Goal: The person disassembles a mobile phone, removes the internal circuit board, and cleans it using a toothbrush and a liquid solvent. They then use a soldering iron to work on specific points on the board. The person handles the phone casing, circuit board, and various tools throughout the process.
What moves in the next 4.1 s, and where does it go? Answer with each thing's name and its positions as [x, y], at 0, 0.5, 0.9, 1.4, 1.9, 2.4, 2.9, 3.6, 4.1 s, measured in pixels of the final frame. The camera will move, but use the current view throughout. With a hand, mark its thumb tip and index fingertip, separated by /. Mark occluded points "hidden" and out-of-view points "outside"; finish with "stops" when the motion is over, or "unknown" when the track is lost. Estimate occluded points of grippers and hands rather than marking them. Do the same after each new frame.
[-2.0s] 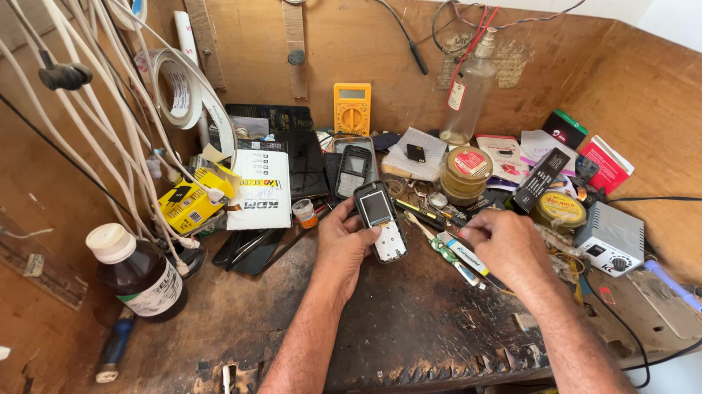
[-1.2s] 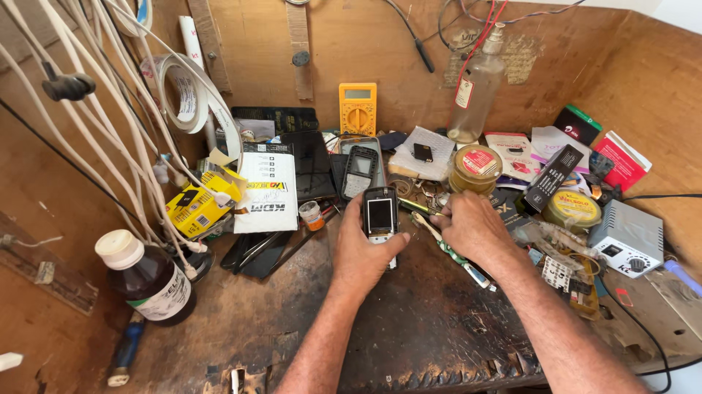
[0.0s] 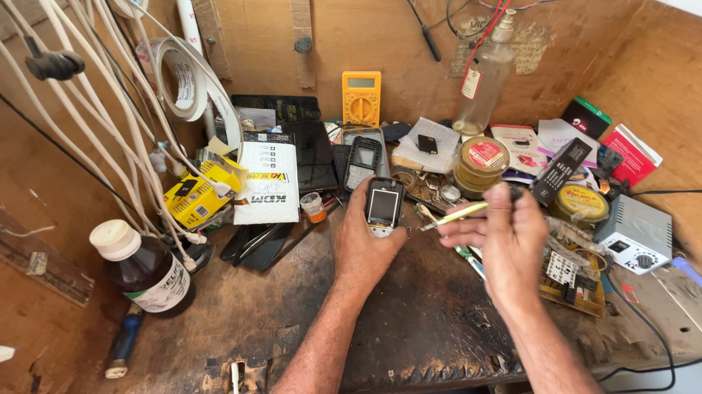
yellow-green screwdriver with black cap: [466, 211] [445, 200] [430, 209] [444, 199] [443, 203] [460, 201] [456, 204] [454, 200] [456, 198]
left hand: [399, 233]/[370, 177] [400, 231]/[366, 181] [399, 231]/[367, 181] [401, 231]/[368, 180] [401, 229]/[371, 182] [410, 230]/[369, 184] [379, 217]/[363, 187] stops
right hand: [497, 190]/[483, 194] [431, 198]/[436, 194] [413, 205]/[423, 201] [438, 193]/[435, 193] [440, 196]/[431, 198] [454, 195]/[454, 194] [447, 198]/[445, 196] [436, 197]/[436, 195] [446, 193]/[441, 194]

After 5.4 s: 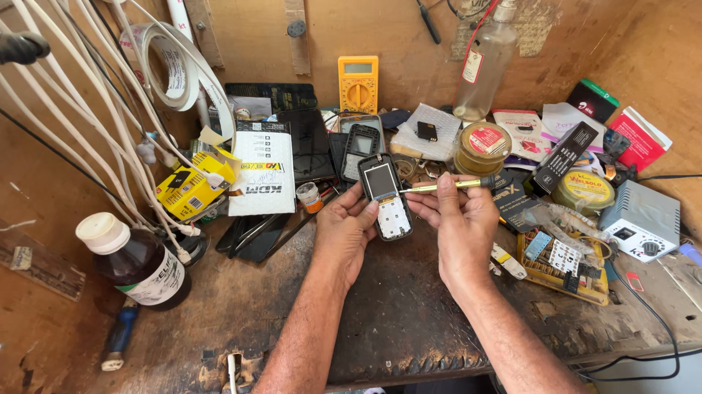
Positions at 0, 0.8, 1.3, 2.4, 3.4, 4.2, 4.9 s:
black phone back housing: [385, 198] [384, 202] [366, 182] [356, 183] [360, 184] [361, 182] [353, 185]
phone circuit board with screen: [386, 199] [385, 203] [371, 181] [365, 180] [373, 179] [369, 172] [376, 191]
yellow-green screwdriver with black cap: [450, 185] [447, 189] [440, 199] [413, 230] [412, 235] [419, 220] [450, 195]
left hand: [376, 203]/[372, 179] [367, 189]/[387, 182] [364, 180]/[369, 162] [367, 186]/[342, 156] [372, 188]/[349, 154] [371, 184]/[349, 156] [359, 179]/[361, 163]
right hand: [446, 177]/[438, 180] [445, 180]/[432, 185] [415, 199]/[417, 192] [393, 220]/[398, 212] [389, 218]/[395, 209] [398, 211]/[404, 199] [432, 191]/[435, 182]

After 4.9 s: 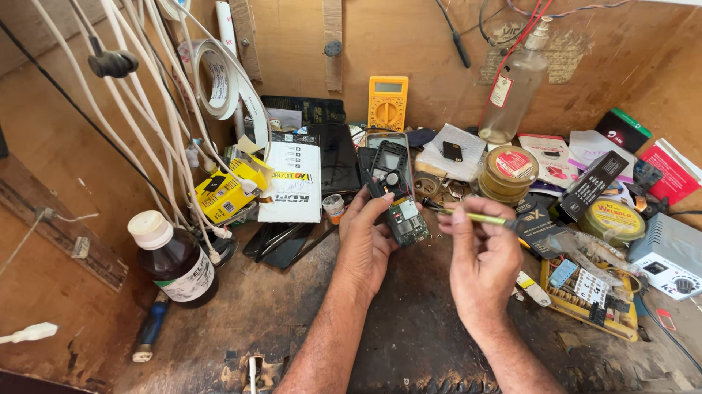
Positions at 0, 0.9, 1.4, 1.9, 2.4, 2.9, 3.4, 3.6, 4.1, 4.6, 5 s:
black phone back housing: [381, 200] [368, 209] [375, 206] [377, 206] [366, 190] hidden hidden hidden hidden hidden hidden
phone circuit board with screen: [403, 208] [402, 205] [411, 207] [437, 199] [435, 203] [431, 205] [425, 214] [425, 215] [423, 214] [427, 210] [429, 210]
yellow-green screwdriver with black cap: [477, 218] [459, 205] hidden hidden hidden hidden hidden hidden hidden hidden hidden
left hand: [387, 195]/[389, 180] [402, 215]/[390, 196] [409, 217]/[397, 199] [386, 198]/[394, 194] [373, 195]/[348, 165] [399, 186]/[392, 166] [408, 189]/[409, 186] [408, 188]/[411, 187] [402, 194]/[406, 190] [412, 192]/[406, 178] [408, 200]/[404, 185]
right hand: [459, 212]/[462, 204] [461, 219]/[477, 212] [419, 213]/[416, 211] [446, 201]/[441, 203] [444, 203]/[438, 203] [445, 203]/[434, 203] [437, 209]/[429, 209] [440, 208]/[428, 208] [435, 210]/[428, 204] [433, 214]/[433, 202] [435, 213]/[438, 197]

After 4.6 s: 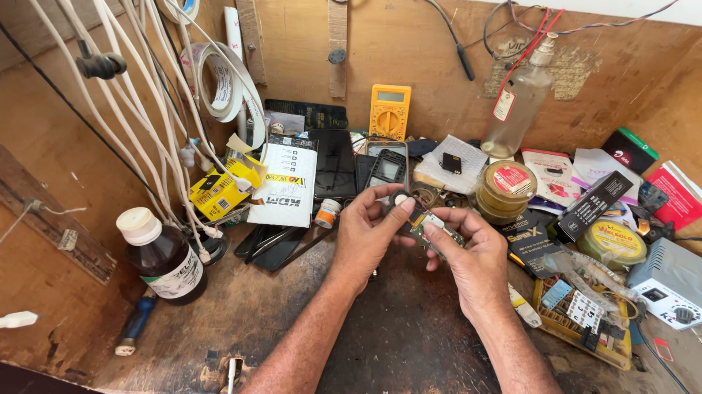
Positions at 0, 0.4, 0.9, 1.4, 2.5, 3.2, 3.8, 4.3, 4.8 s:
left hand: [408, 204]/[404, 189] [405, 211]/[402, 196] [395, 203]/[407, 196] [395, 204]/[412, 202] [418, 226]/[417, 210] stops
right hand: [429, 227]/[430, 214] [432, 226]/[435, 210] [455, 217]/[459, 198] [453, 217]/[454, 200] [448, 218]/[445, 198] [459, 211]/[448, 205] [458, 212]/[446, 206] [446, 218]/[447, 203] [444, 219]/[449, 202]

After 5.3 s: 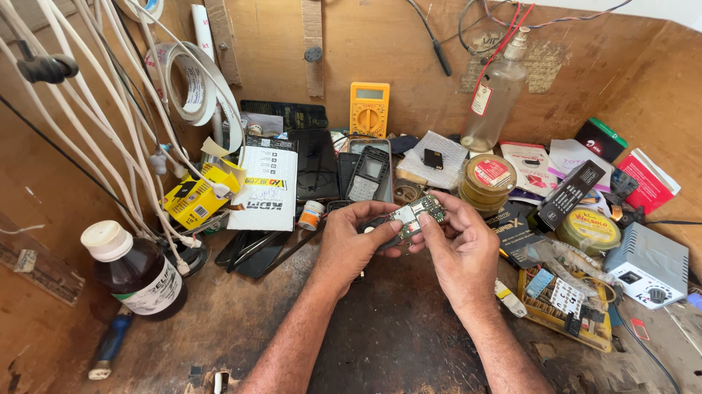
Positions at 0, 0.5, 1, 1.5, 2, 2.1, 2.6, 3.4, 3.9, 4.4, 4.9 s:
black phone back housing: [338, 205] [338, 205] [340, 214] [304, 251] stops
phone circuit board with screen: [404, 220] [416, 216] [418, 222] [407, 231] [397, 241] [395, 240] [384, 240] [390, 242] [389, 242] [389, 248] [386, 255]
left hand: [398, 224]/[399, 212] [399, 208]/[394, 202] [362, 264]/[352, 228] [403, 260]/[383, 208] [387, 269]/[376, 211] [384, 270]/[372, 209] [378, 266]/[374, 219] [384, 270]/[381, 224] [383, 269]/[380, 222] [378, 273]/[377, 228] [375, 277]/[373, 225]
right hand: [423, 218]/[430, 193] [441, 210]/[444, 192] [443, 212]/[446, 194] [422, 222]/[420, 203] [437, 212]/[438, 200] [439, 217]/[447, 202] [399, 255]/[432, 205] [420, 241]/[448, 211] [424, 236]/[440, 218] [427, 233]/[443, 218] [428, 231]/[443, 217]

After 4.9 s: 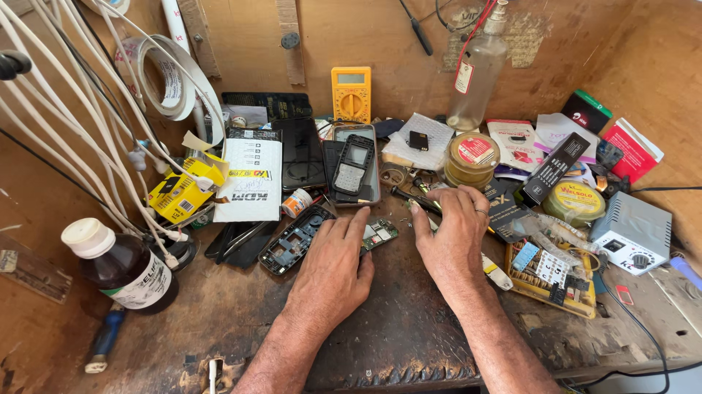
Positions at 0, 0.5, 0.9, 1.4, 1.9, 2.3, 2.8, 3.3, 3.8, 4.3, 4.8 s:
phone circuit board with screen: [372, 236] [373, 235] [387, 244] stops
left hand: [364, 260]/[361, 209] [372, 250]/[363, 203] [398, 245]/[397, 191] [581, 260]/[635, 208] [555, 260]/[578, 208] [482, 228]/[501, 202] [460, 228]/[462, 213] [555, 256]/[574, 212] [608, 271]/[652, 222] [580, 284]/[606, 240] [575, 287]/[603, 236]
right hand: [416, 212]/[430, 198] [419, 203]/[429, 210] [423, 208]/[431, 198] [629, 237]/[637, 214] [631, 239]/[626, 232] [501, 234]/[522, 246] [534, 235]/[542, 242] [636, 265]/[635, 266] [614, 268]/[623, 270] [620, 266]/[626, 267] [613, 260]/[619, 257]

